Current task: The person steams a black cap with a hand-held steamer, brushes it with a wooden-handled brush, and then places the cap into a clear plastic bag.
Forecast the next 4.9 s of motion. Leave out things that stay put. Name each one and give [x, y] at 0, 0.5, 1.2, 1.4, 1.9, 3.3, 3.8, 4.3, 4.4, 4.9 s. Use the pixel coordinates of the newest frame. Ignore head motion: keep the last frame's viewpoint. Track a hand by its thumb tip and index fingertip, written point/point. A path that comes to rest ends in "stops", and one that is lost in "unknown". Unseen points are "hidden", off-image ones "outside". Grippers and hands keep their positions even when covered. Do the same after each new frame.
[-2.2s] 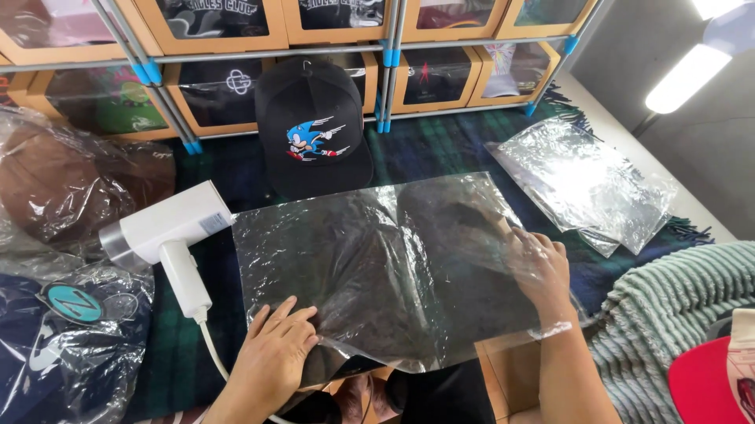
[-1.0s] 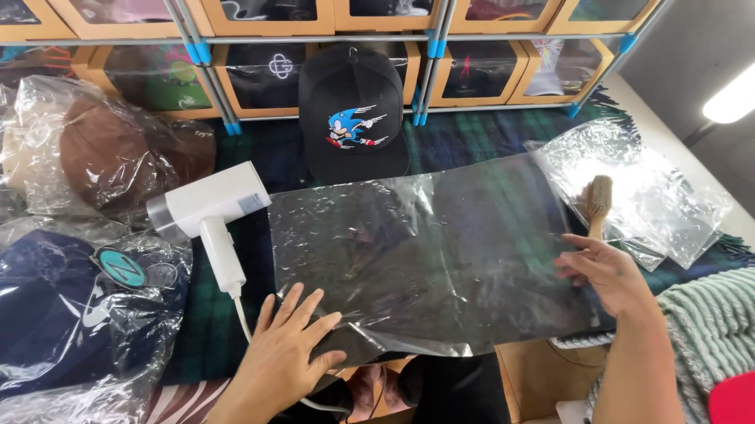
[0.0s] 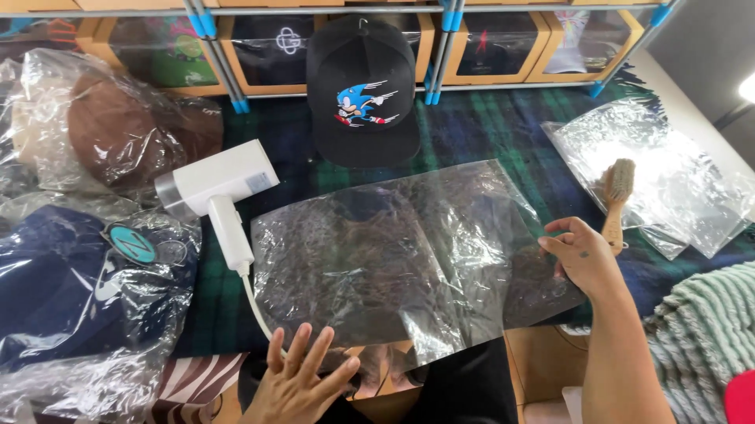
clear plastic bag: [407, 265] [403, 262] [416, 238] [409, 237] [433, 223] [407, 226] [408, 229] [402, 213] stops
left hand: [349, 382]/[353, 355] [328, 389]/[330, 344] [416, 311]/[424, 250] [436, 300]/[419, 255] [413, 273]/[395, 238] [372, 236]/[350, 243] [366, 254]/[348, 255] [340, 181]/[321, 169] [323, 142]/[308, 139] [319, 124]/[316, 123]
right hand: [543, 237]/[546, 235] [548, 241]/[543, 237] [521, 261]/[534, 229] [520, 248]/[524, 240] [540, 241]/[550, 248] [412, 120]/[413, 113] [412, 119]/[413, 105] stops

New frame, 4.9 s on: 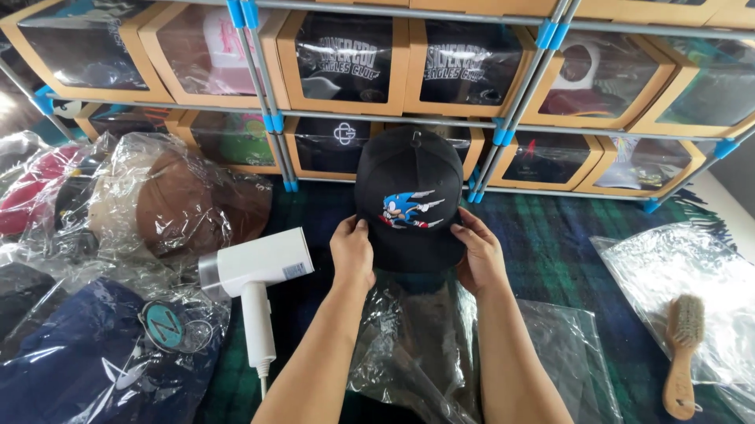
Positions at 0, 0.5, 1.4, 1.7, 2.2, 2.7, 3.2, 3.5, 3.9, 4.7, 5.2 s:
black cap with Sonic embroidery: [409, 198] [408, 199] [408, 198] [407, 198] [413, 188] [412, 179] [415, 175] [412, 189] [411, 197] [422, 205] [415, 257]
left hand: [361, 222]/[357, 218] [358, 221]/[358, 213] [354, 202]/[353, 190] [358, 202]/[356, 191] [360, 190]/[356, 173] [362, 193]/[351, 167] [362, 185]/[354, 161] [365, 207]/[354, 172] [360, 219]/[360, 188] [367, 224]/[357, 211] [350, 276]/[354, 265]
right hand: [451, 229]/[456, 211] [450, 228]/[457, 208] [451, 228]/[454, 205] [452, 226]/[455, 203] [459, 221]/[465, 192] [463, 219]/[475, 189] [458, 210]/[465, 187] [464, 218]/[471, 191] [461, 230]/[468, 200] [462, 244]/[467, 221] [501, 265]/[494, 226]

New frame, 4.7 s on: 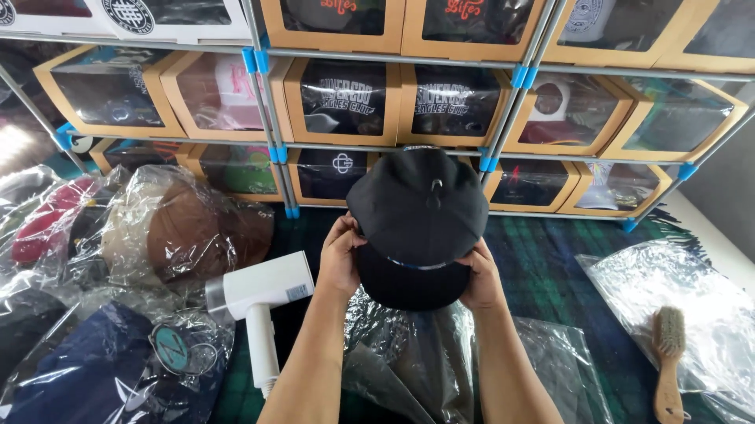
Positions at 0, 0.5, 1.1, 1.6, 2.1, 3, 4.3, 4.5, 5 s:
black cap with Sonic embroidery: [416, 224] [411, 271] [410, 369] [412, 390] [415, 403] [417, 402] [412, 402] [411, 393] [566, 359]
clear plastic bag: [442, 365] [442, 365] [442, 365] [442, 365] [442, 365] [442, 365] [442, 365] [442, 365] outside
left hand: [365, 243]/[356, 230] [351, 291]/[354, 281] [345, 369]/[351, 359] [369, 393]/[342, 313] [382, 375]/[379, 352] [366, 326]/[371, 327] [353, 306]/[354, 310] [347, 305]/[349, 308] outside/[359, 396]
right hand: [455, 261]/[458, 238] [490, 277]/[482, 241] [466, 244]/[461, 243] [475, 359]/[453, 301] [478, 401]/[443, 328] [482, 383]/[461, 359] [436, 355]/[422, 344] [424, 362]/[417, 291] [606, 351]/[601, 311]

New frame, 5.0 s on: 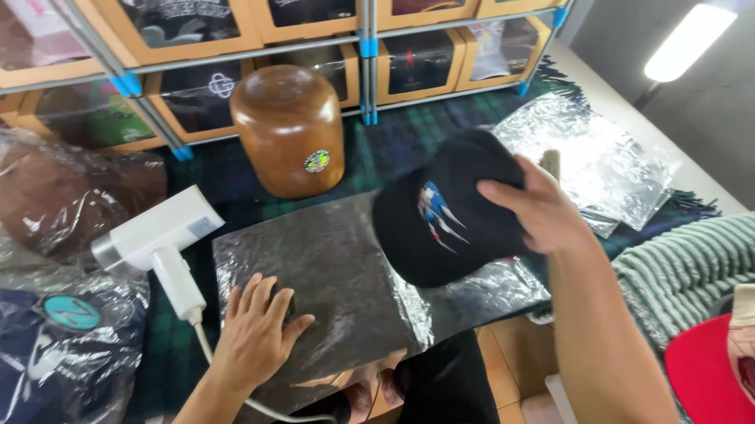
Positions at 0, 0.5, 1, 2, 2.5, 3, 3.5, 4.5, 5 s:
black cap with Sonic embroidery: [451, 210] [495, 272] [495, 276] [523, 210] [477, 247] [433, 292] [374, 310] [365, 264] [365, 261]
clear plastic bag: [360, 294] [372, 276] [376, 249] [401, 253] [390, 256] [368, 248] [348, 275] [340, 236] [344, 247]
left hand: [310, 322]/[288, 299] [379, 260]/[387, 260] [432, 217]/[461, 210] [451, 213]/[454, 213] [459, 205]/[465, 201] [479, 238]/[477, 202] [444, 288]/[451, 265] [447, 370]/[418, 318] [389, 346]/[391, 313]
right hand: [476, 190]/[476, 160] [513, 238]/[540, 209] [526, 245]/[515, 227] [524, 170]/[532, 163] [512, 213]/[514, 207] [471, 264]/[464, 261] [437, 280]/[429, 280] [387, 257]/[388, 262] [386, 265]/[392, 281]

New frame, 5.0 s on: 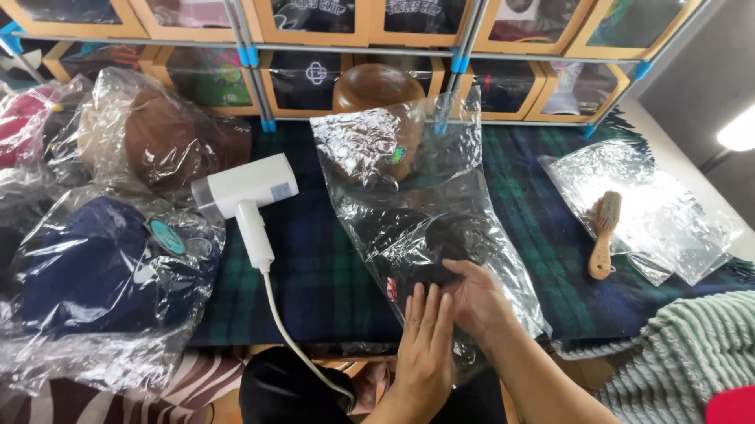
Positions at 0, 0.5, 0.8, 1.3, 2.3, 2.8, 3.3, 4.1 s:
black cap with Sonic embroidery: [419, 253] [418, 237] [421, 233] [405, 252] [403, 276] [400, 291] stops
clear plastic bag: [419, 230] [465, 277] [475, 271] [483, 257] [490, 267] [456, 253] [458, 264] [480, 253]
left hand: [439, 331]/[450, 299] [534, 400]/[532, 376] [434, 301]/[401, 248] [356, 258]/[347, 249] [356, 267]/[355, 267] [369, 216]/[347, 200] [455, 196]/[448, 202] [456, 187]/[451, 189]
right hand: [444, 259]/[448, 274] [443, 220]/[442, 218] [451, 236]/[462, 219] [453, 240]/[428, 209] [495, 236]/[469, 203] [652, 280]/[620, 251] [601, 314]/[601, 290] [574, 308]/[564, 298]

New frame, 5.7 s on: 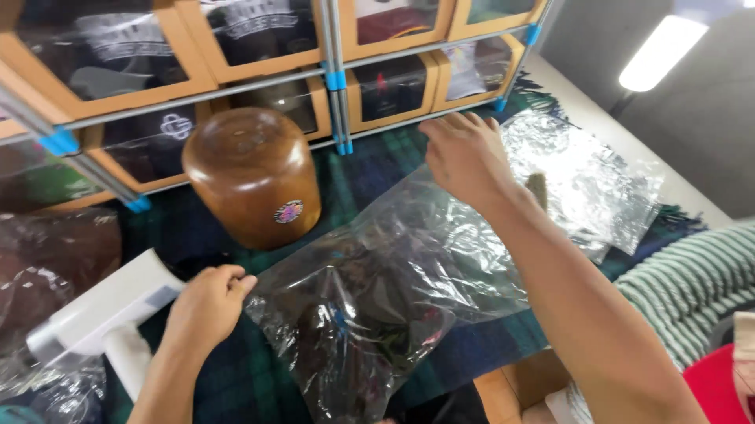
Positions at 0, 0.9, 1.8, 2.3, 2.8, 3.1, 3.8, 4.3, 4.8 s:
black cap with Sonic embroidery: [348, 324] [348, 324] [348, 324] [348, 324] [348, 324] [348, 324] [348, 324] [400, 280] [434, 227]
clear plastic bag: [395, 277] [408, 283] [454, 256] [468, 254] [469, 256] [466, 254] [480, 249] [466, 221] [480, 156]
right hand: [433, 142]/[420, 130] [529, 282]/[522, 295] [591, 257]/[590, 254] [610, 263]/[611, 249] [623, 275]/[606, 261] [612, 271]/[615, 260] [526, 148]/[525, 138] [601, 216]/[592, 204] outside

